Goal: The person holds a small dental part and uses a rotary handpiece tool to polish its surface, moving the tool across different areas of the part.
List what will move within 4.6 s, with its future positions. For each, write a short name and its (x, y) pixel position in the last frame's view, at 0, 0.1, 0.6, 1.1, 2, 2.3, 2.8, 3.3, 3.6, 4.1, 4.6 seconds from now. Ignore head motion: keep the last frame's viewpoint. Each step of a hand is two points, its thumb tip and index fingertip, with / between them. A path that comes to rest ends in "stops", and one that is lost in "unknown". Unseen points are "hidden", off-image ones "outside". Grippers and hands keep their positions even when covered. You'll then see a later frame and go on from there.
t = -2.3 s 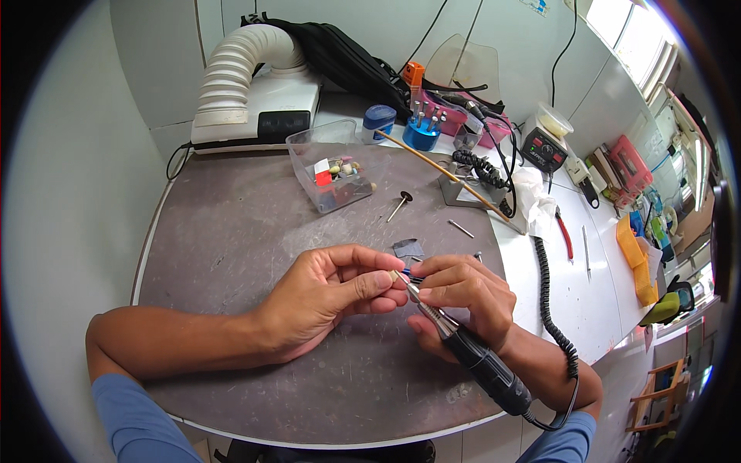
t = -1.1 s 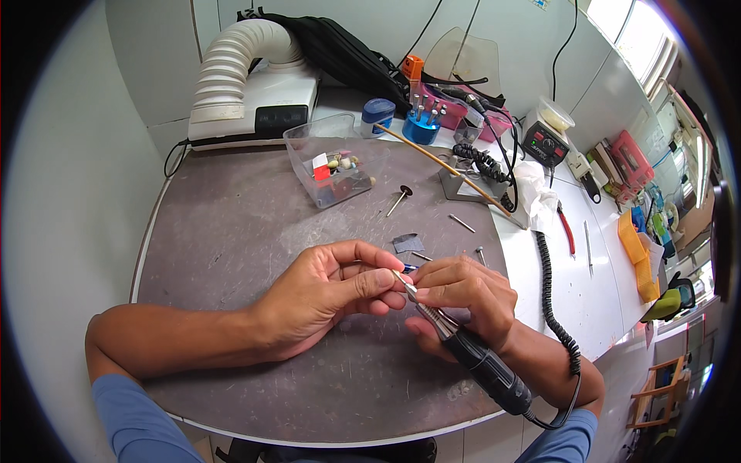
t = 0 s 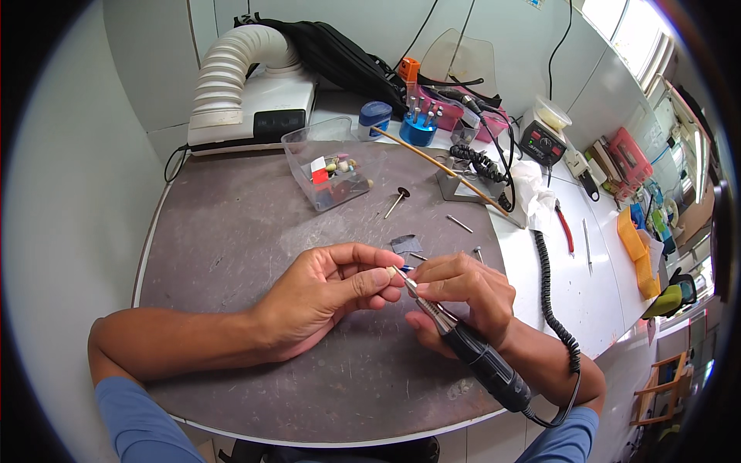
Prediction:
black and silver rotary handpiece: (465, 343) (465, 342) (464, 343) (463, 344) (462, 347) (461, 347) (466, 343) (464, 356) (463, 357) (467, 346) (465, 347)
right hand: (407, 310)/(426, 289) (407, 311)/(425, 289) (405, 314)/(421, 290) (405, 314)/(420, 291) (404, 318)/(419, 293) (405, 315)/(420, 292) (410, 313)/(427, 292) (404, 327)/(420, 313) (405, 328)/(422, 311) (407, 315)/(425, 296) (406, 316)/(423, 298)

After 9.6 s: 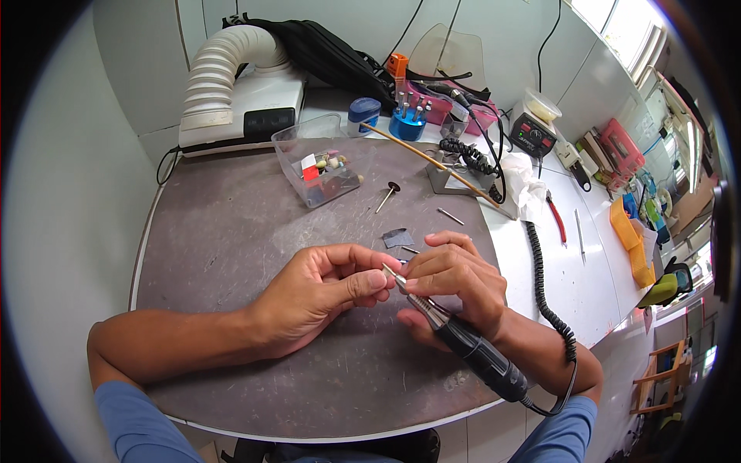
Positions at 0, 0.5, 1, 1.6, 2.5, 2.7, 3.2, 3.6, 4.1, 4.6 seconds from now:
black and silver rotary handpiece: hidden hidden (460, 339) (461, 336) (463, 337) (463, 335) (474, 323) (474, 324) (472, 324) (460, 351)
small ivory dental crown: (387, 273) (385, 271) (386, 271) (384, 270) (386, 268) (386, 270) (380, 265) (373, 259) (380, 260) (383, 263)
left hand: (383, 279)/(394, 267) (381, 278)/(393, 266) (383, 278)/(392, 267) (381, 276)/(392, 266) (381, 272)/(394, 264) (382, 272)/(395, 264) (377, 268)/(386, 261) (370, 261)/(377, 251) (375, 266)/(382, 254) (377, 271)/(386, 258)

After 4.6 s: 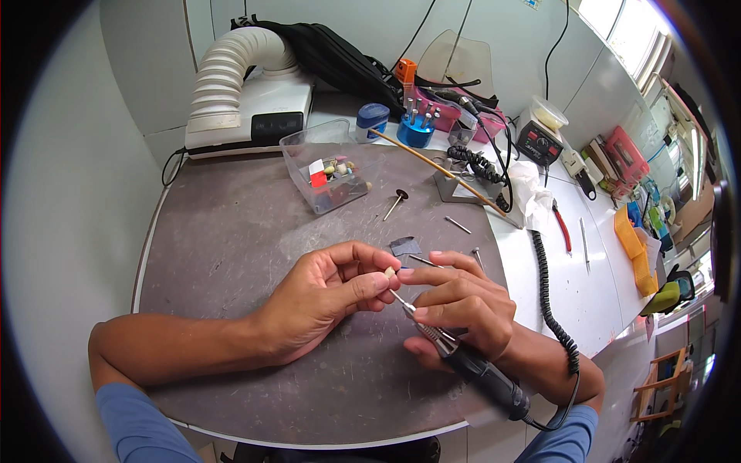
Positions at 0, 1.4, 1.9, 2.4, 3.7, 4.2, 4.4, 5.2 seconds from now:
black and silver rotary handpiece: (465, 360) (470, 349) stops
right hand: (406, 334)/(422, 315) (409, 317)/(424, 300) (407, 321)/(422, 303) (407, 322)/(422, 301) (409, 317)/(425, 297) (406, 319)/(423, 297) stops

